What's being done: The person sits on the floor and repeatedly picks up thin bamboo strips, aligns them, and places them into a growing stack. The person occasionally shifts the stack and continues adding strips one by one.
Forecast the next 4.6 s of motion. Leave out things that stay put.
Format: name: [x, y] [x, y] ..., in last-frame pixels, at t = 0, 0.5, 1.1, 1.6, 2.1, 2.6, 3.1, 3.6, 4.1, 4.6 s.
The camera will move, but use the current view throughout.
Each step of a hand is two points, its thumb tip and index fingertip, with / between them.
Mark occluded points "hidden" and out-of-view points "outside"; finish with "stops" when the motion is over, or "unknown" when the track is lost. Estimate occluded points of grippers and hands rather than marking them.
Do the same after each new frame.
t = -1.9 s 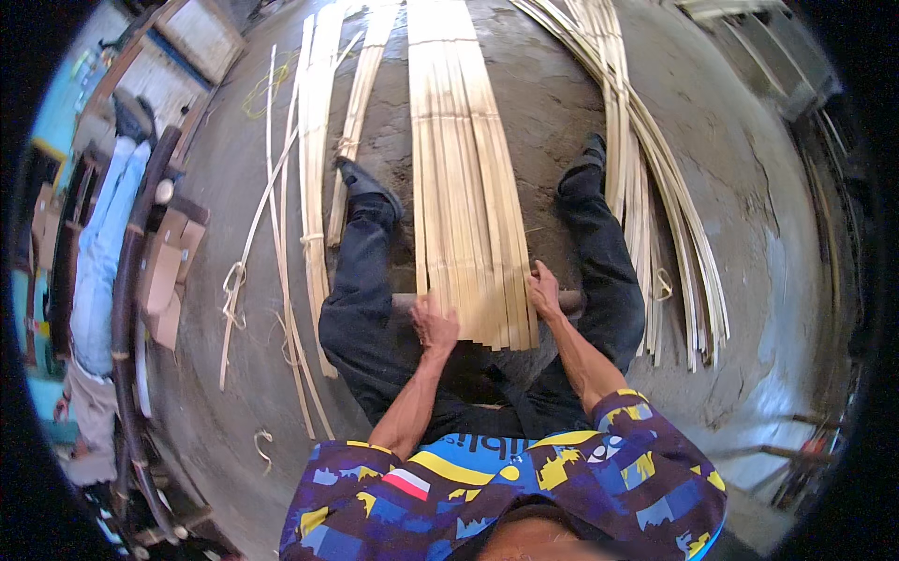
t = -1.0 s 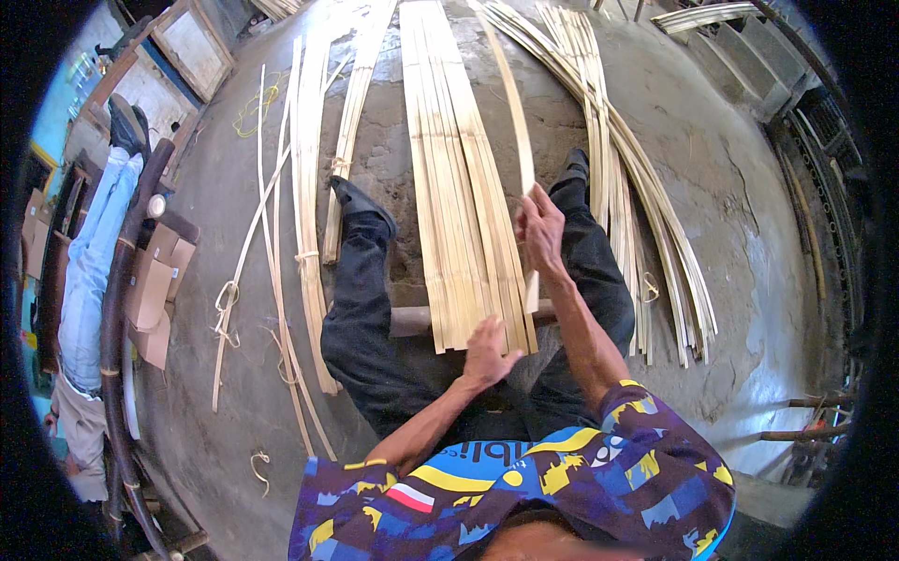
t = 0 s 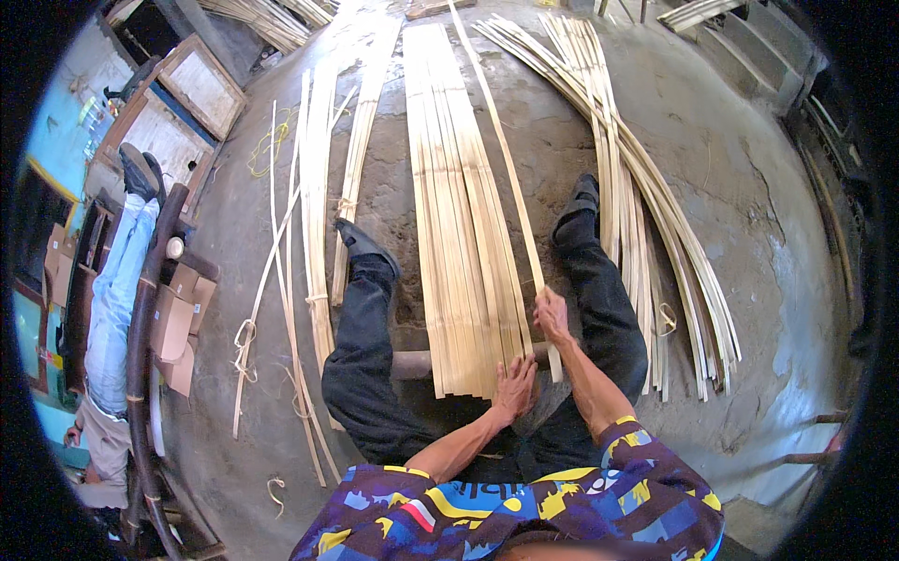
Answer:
thin bamboo strip: [515, 189] [503, 206] [504, 206] [505, 203] [505, 205] [505, 219] [503, 221] hidden hidden hidden
thin bamboo strip: hidden hidden hidden hidden hidden hidden hidden [422, 220] [417, 210] [508, 167]
left hand: [529, 394]/[533, 362] [532, 390]/[537, 360] [532, 398]/[532, 361] [535, 397]/[533, 362] [534, 398]/[532, 361] [528, 398]/[527, 358] [527, 396]/[525, 359] [447, 373]/[431, 362] [438, 361]/[438, 364] [462, 386]/[447, 372]
right hand: [539, 295]/[535, 295] [532, 316]/[531, 319] [527, 322]/[533, 314] [532, 325]/[537, 310] [534, 323]/[541, 305] [532, 320]/[534, 303] [527, 325]/[530, 306] [501, 337]/[504, 320] [431, 326]/[442, 314] [521, 253]/[519, 259]

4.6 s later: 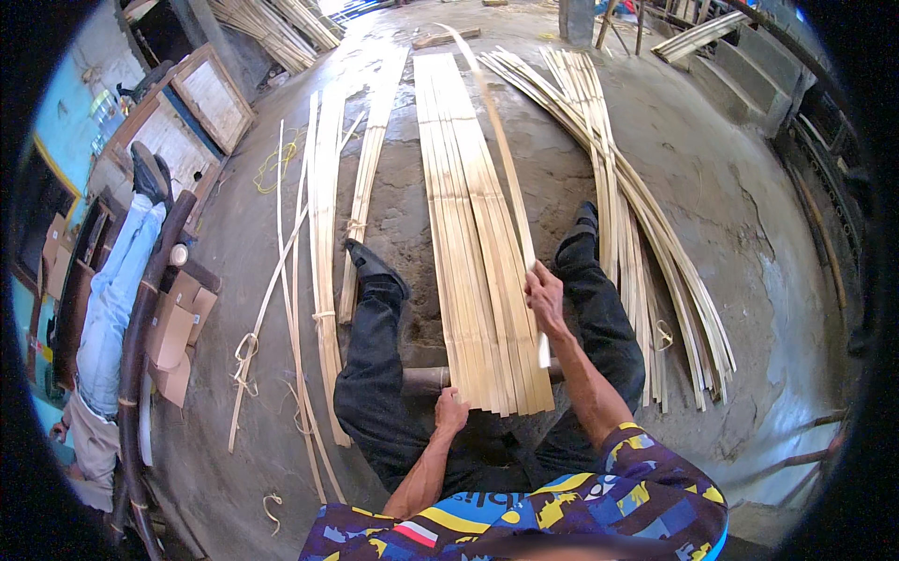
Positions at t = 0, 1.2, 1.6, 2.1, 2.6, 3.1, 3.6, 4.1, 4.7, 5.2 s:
thin bamboo strip: [515, 194] [507, 219] [505, 218] [506, 224] [506, 224] [506, 224] hidden hidden hidden hidden
thin bamboo strip: hidden hidden hidden [440, 233] [429, 240] stops
left hand: [469, 404]/[454, 391] [535, 411]/[533, 374] [536, 409]/[534, 373] [471, 386]/[464, 374] [439, 383]/[449, 383] [441, 392]/[432, 370] [449, 389]/[436, 368] [450, 391]/[443, 366] [440, 381]/[445, 375] [443, 396]/[444, 381]
right hand: [530, 273]/[527, 279] [536, 311]/[535, 309] [527, 312]/[531, 302] [460, 304]/[468, 288] [440, 352]/[442, 343] [438, 354]/[442, 345] [469, 382]/[464, 372] [488, 392]/[482, 384] [443, 370]/[455, 345] [450, 371]/[464, 346]

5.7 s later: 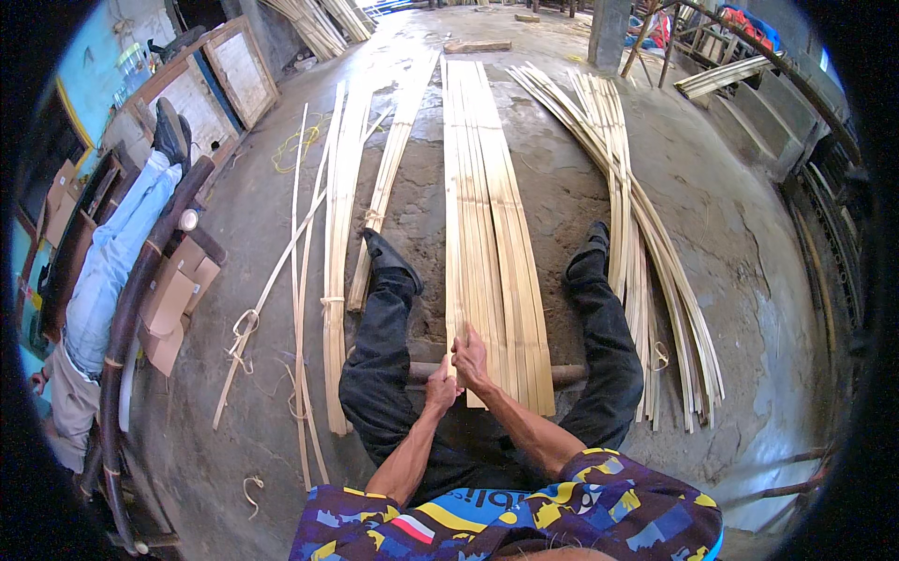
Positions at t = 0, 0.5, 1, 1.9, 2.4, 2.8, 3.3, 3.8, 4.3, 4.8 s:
thin bamboo strip: [451, 233] [446, 236] [445, 238] [445, 238] [444, 246] [448, 252] [444, 250] [447, 258] stops
thin bamboo strip: [458, 233] [454, 237] [455, 238] [453, 238] [455, 245] [457, 252] [452, 249] [455, 258] hidden hidden
left hand: [454, 375]/[450, 356] [457, 383]/[456, 379] [456, 393]/[456, 384] [443, 382]/[449, 377] [445, 381]/[437, 375] [460, 387]/[450, 372] [460, 383]/[449, 367] [462, 387]/[449, 366] [457, 395]/[449, 372] [458, 395]/[447, 371]
right hand: [456, 338]/[467, 320] [444, 357]/[455, 338] [443, 361]/[452, 342] [447, 364]/[453, 354] [440, 383]/[449, 370] [455, 386]/[461, 371] [459, 384]/[457, 369] [464, 382]/[461, 364] [465, 378]/[464, 368] [469, 387]/[465, 364]

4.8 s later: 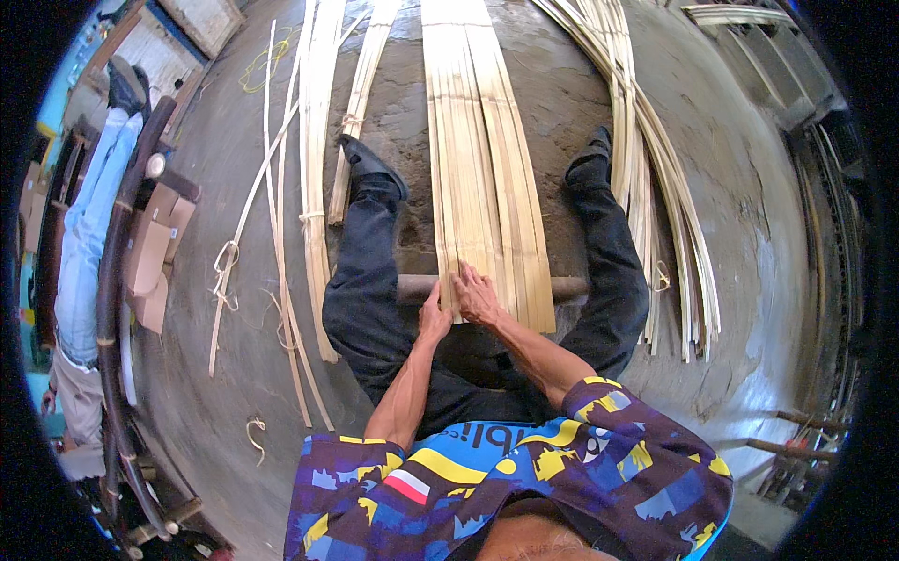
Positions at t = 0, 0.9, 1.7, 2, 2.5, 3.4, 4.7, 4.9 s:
row of bamboo strips: [482, 154] [482, 154] [482, 154] [482, 154] [484, 154] [483, 154] [484, 134] [484, 134]
thin bamboo strip: hidden hidden hidden hidden hidden [437, 160] [436, 137] [436, 138]
left hand: [450, 307]/[438, 281] [481, 320]/[473, 282] [506, 333]/[501, 291] [505, 335]/[506, 292] [503, 332]/[502, 291] [447, 301]/[433, 283] [444, 286]/[439, 277] [441, 293]/[435, 292]
right hand: [462, 298]/[457, 273] [501, 288]/[506, 265] [506, 289]/[507, 267] [510, 288]/[517, 263] [517, 286]/[522, 263] [508, 289]/[509, 269] [442, 273]/[454, 252] [436, 264]/[444, 256]

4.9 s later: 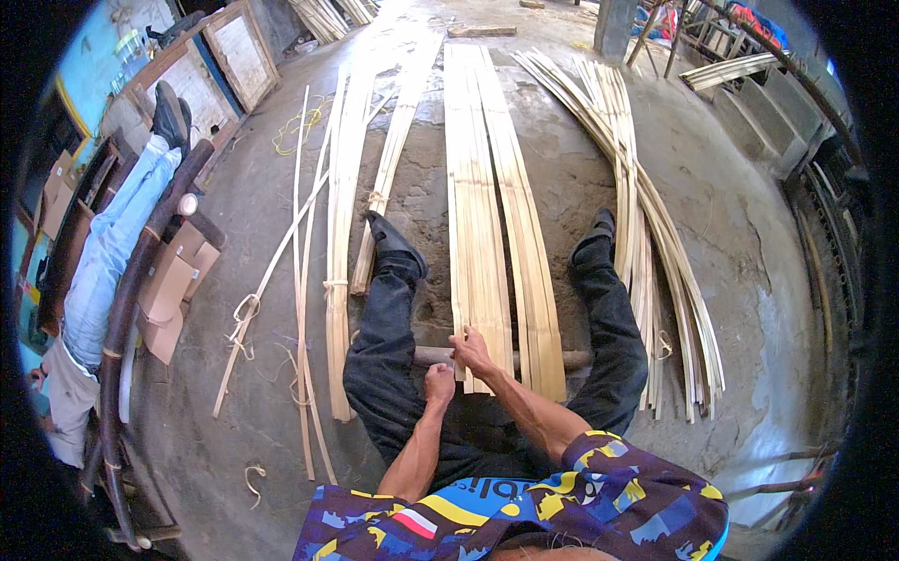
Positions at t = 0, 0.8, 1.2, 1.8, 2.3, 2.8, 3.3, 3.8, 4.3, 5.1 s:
thin bamboo strip: [455, 222] [454, 222] [460, 221] [448, 222] [454, 222] [454, 225] [457, 227] [458, 234] [459, 242] hidden
left hand: [452, 365]/[447, 365] [458, 370]/[456, 369] [461, 378]/[463, 380] [444, 369]/[445, 354] [456, 367]/[451, 351] [462, 373]/[455, 354] [465, 369]/[453, 348] [464, 376]/[449, 353] [497, 395]/[492, 360] [498, 405]/[510, 376]
right hand: [450, 338]/[457, 331] [469, 331]/[470, 338] [468, 338]/[470, 345] [454, 350]/[455, 349] [462, 356]/[466, 346] [463, 358]/[469, 349] [470, 365]/[473, 347] [471, 368]/[472, 350] [518, 370]/[524, 356] [527, 369]/[534, 355]

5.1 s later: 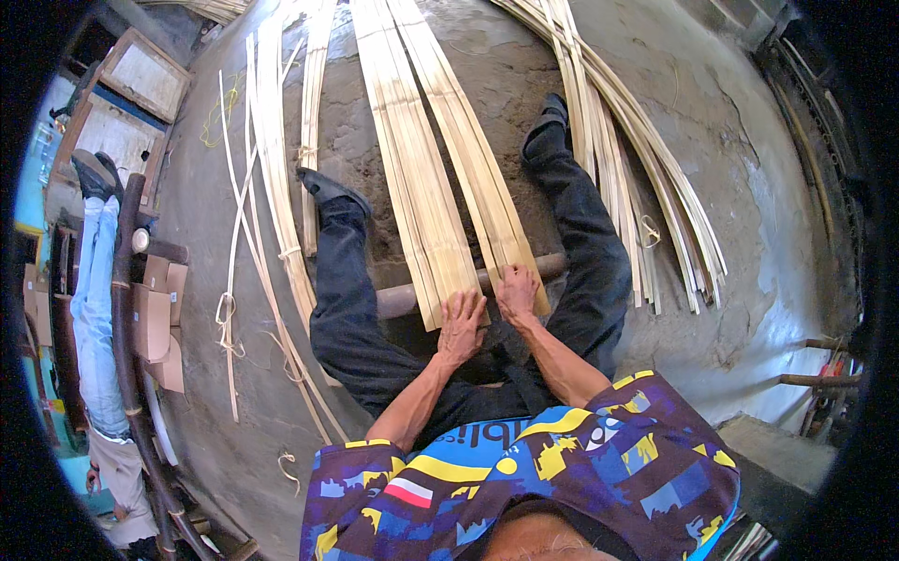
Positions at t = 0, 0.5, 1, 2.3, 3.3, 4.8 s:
thin bamboo strip: [461, 161] [452, 143] [440, 132] stops
left hand: [481, 330]/[484, 297] [495, 284]/[483, 259] [482, 272]/[478, 259] [483, 297]/[478, 273] [490, 305]/[485, 273] [498, 318]/[488, 277]
right hand: [503, 284]/[506, 268] [512, 282]/[511, 270] [507, 287]/[511, 270] [484, 276]/[492, 259] [495, 272]/[498, 258] [502, 267]/[504, 246]

